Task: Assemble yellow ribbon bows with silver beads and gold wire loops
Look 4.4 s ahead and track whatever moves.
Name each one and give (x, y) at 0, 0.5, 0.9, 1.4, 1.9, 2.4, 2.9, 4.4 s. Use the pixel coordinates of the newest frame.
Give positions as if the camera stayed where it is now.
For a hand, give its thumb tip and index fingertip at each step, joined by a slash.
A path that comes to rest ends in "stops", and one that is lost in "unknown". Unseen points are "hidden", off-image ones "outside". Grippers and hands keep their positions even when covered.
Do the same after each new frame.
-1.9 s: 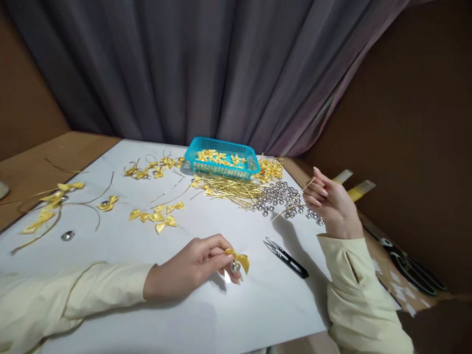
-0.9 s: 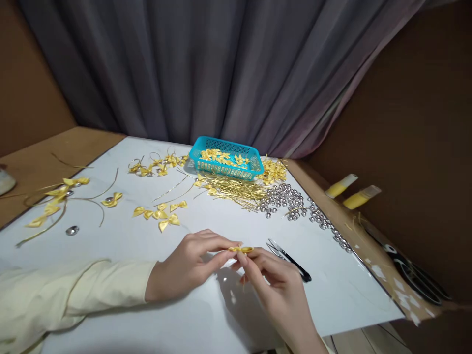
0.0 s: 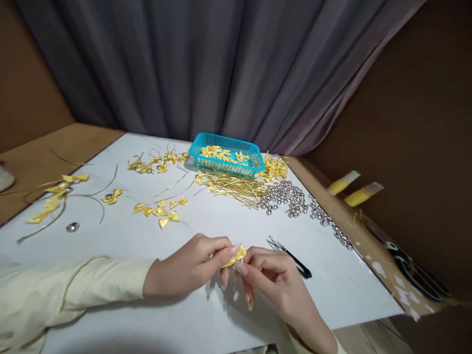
yellow ribbon bow with silver bead: (236, 257) (236, 254) (237, 260) (238, 260) (237, 255) (236, 244) (238, 258) (247, 270)
needle with thin gold thread: hidden (282, 265) (272, 261) (260, 256) (251, 251) (247, 265) (247, 281) (242, 299)
left hand: (237, 248)/(227, 276) (235, 244)/(223, 273) (236, 251)/(226, 273) (238, 251)/(228, 270) (237, 244)/(226, 265) (237, 234)/(230, 253) (237, 247)/(229, 260) (241, 262)/(239, 282)
right hand: (237, 263)/(255, 300) (298, 228)/(313, 265) (242, 274)/(262, 305) (244, 257)/(265, 281) (255, 249)/(274, 278) (269, 238)/(284, 266) (251, 253)/(272, 273) (233, 283)/(253, 290)

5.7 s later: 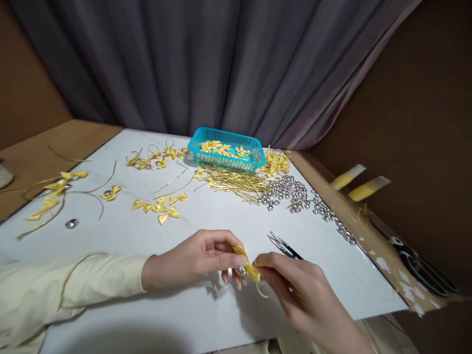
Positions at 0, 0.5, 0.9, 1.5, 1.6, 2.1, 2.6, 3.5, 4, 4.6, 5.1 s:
yellow ribbon bow with silver bead: (247, 266) (243, 279) (248, 276) (244, 263) (244, 264) (245, 265) (242, 257) (233, 251) (236, 248) (241, 260) (237, 242)
needle with thin gold thread: (261, 291) hidden hidden hidden hidden hidden (274, 256) (232, 293) (240, 290) (248, 287) (239, 285)
left hand: (248, 260)/(243, 266) (249, 263)/(238, 271) (245, 263)/(244, 274) (240, 250)/(240, 265) (242, 253)/(240, 268) (243, 257)/(240, 274) (241, 248)/(236, 264) (239, 246)/(235, 251) (242, 263)/(237, 261) (242, 261)/(239, 272) (236, 245)/(235, 236)
right hand: (262, 270)/(256, 280) (265, 279)/(267, 286) (244, 263)/(251, 280) (243, 254)/(247, 279) (241, 258)/(247, 280) (232, 273)/(245, 281) (274, 244)/(273, 249) (232, 256)/(240, 280) (236, 250)/(247, 269) (241, 246)/(251, 272) (239, 239)/(244, 262)

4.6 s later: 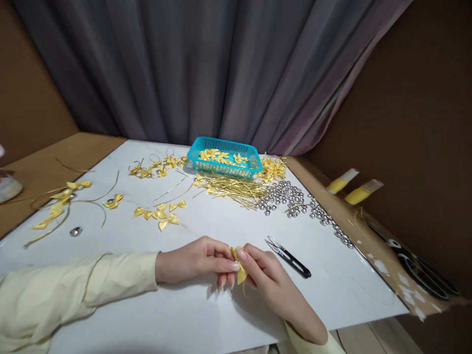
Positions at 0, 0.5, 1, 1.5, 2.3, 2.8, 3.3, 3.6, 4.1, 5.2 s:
yellow ribbon bow with silver bead: (239, 265) (235, 248) (232, 245) (232, 248) (229, 238) (232, 252) (224, 243) stops
gold wire tie: hidden hidden hidden hidden hidden hidden hidden hidden (255, 193) (220, 225)
needle with thin gold thread: (245, 290) (236, 288) hidden hidden (348, 220) hidden hidden hidden hidden hidden
left hand: (239, 265)/(236, 276) (233, 249)/(232, 241) (238, 259)/(240, 260) (235, 243)/(236, 268) (230, 228)/(233, 247) (232, 247)/(223, 268) (192, 165)/(181, 188) outside/(151, 69) (244, 201)/(258, 186) (218, 222)/(219, 232)
right hand: (237, 250)/(247, 276) (235, 243)/(241, 266) (239, 241)/(232, 258) (239, 241)/(243, 251) (387, 220)/(382, 219) (268, 212)/(267, 215) (240, 199)/(243, 199) (245, 186)/(248, 189) (261, 201)/(257, 194) (234, 229)/(231, 233)

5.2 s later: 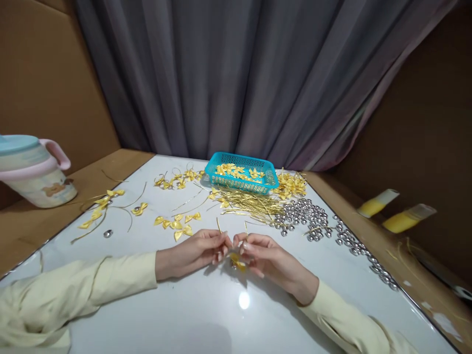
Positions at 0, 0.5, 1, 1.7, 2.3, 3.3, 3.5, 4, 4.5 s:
gold wire tie: (232, 241) (229, 255) (229, 290) (230, 292) (228, 293) (231, 294) (232, 294) (231, 297) (236, 283)
left hand: (229, 238)/(230, 249) (223, 260)/(220, 278) (224, 291)/(221, 301) (227, 293)/(225, 303) (228, 293)/(225, 299) (231, 301)/(223, 298) (230, 304)/(222, 298) (230, 306)/(222, 300) (230, 282)/(226, 286)
right hand: (245, 247)/(242, 251) (236, 269)/(234, 279) (235, 295)/(234, 305) (237, 295)/(237, 305) (232, 296)/(231, 306) (231, 297)/(233, 308) (230, 299)/(234, 309) (234, 303)/(237, 305) (240, 282)/(240, 281)

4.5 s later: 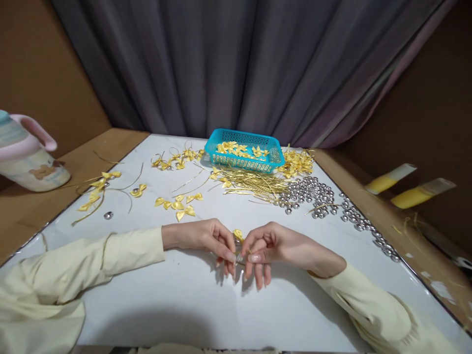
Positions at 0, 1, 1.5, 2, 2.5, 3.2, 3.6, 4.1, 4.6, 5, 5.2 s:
gold wire tie: (241, 261) (242, 268) (242, 271) (239, 268) (239, 268) (241, 268) (239, 270) (239, 271) (239, 269) (247, 253) (254, 250)
left hand: (235, 260)/(231, 263) (241, 273)/(238, 277) (242, 276)/(236, 279) (243, 276)/(234, 277) (241, 280)/(238, 278) (243, 278)/(233, 278) (243, 278)/(232, 278) (241, 280)/(231, 279) (243, 277)/(231, 277) (244, 228)/(238, 234) (246, 223)/(227, 229)
right hand: (246, 260)/(245, 258) (246, 275)/(249, 274) (244, 280)/(245, 279) (240, 270)/(241, 275) (239, 271)/(242, 278) (242, 274)/(241, 278) (235, 274)/(241, 283) (237, 275)/(240, 280) (240, 272)/(236, 277) (253, 262)/(249, 264) (263, 261)/(259, 264)

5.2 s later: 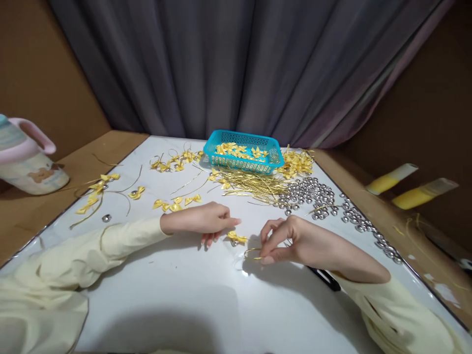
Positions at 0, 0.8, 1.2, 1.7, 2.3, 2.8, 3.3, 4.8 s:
yellow ribbon bow with silver bead: (236, 238) (241, 262) (240, 253) (255, 227) (265, 226) (265, 229) (268, 228) (264, 234)
gold wire tie: (253, 253) (257, 259) (260, 259) (264, 246) (266, 235) (265, 234) (268, 231) (270, 233)
left hand: (245, 225)/(225, 231) (251, 253)/(242, 248) (239, 240)/(240, 250) (254, 214)/(250, 222) (261, 222)/(263, 224) (261, 228)/(270, 229) (262, 233)/(270, 233) (269, 234)/(267, 234)
right hand: (261, 264)/(258, 267) (266, 264)/(260, 267) (275, 265)/(268, 268) (273, 250)/(266, 251) (273, 240)/(270, 242) (272, 234)/(267, 239) (271, 230)/(265, 237) (274, 232)/(273, 239)

